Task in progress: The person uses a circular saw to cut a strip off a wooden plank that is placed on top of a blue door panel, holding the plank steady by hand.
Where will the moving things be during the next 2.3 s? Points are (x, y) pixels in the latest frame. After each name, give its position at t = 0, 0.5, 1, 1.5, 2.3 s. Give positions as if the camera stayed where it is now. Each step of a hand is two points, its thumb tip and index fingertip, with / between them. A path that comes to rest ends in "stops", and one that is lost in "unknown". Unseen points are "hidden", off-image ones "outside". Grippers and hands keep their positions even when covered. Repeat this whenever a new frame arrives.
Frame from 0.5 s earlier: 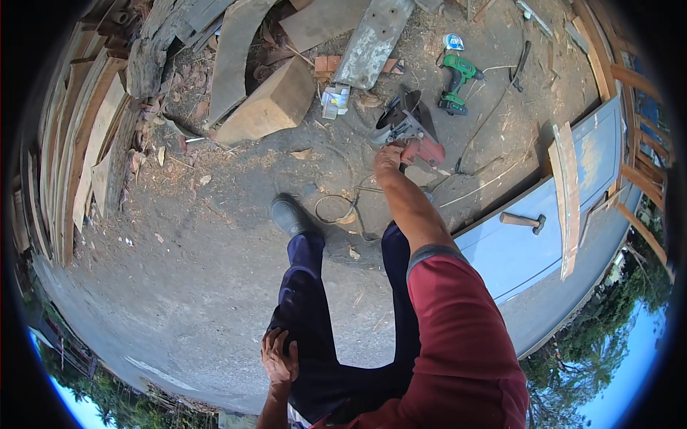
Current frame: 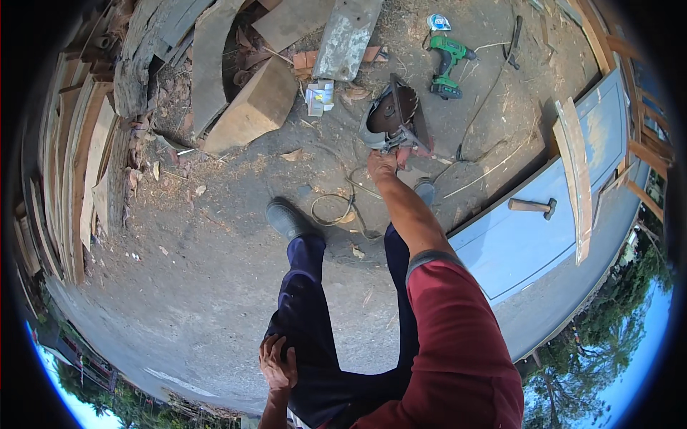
red and black circular saw: (396, 120) (410, 128) stops
long wooden plank with peeling white paint: (575, 177) (575, 177) (575, 177) (575, 177) (571, 196)
left hand: (292, 350)/(283, 339) (309, 333)/(302, 323) (482, 275)/(468, 257) (522, 218)/(510, 208) (582, 124)/(578, 115)
right hand: (373, 159)/(373, 151) (399, 257)/(398, 244) (515, 297)/(510, 293) (504, 296)/(498, 287) (587, 218)/(578, 214)

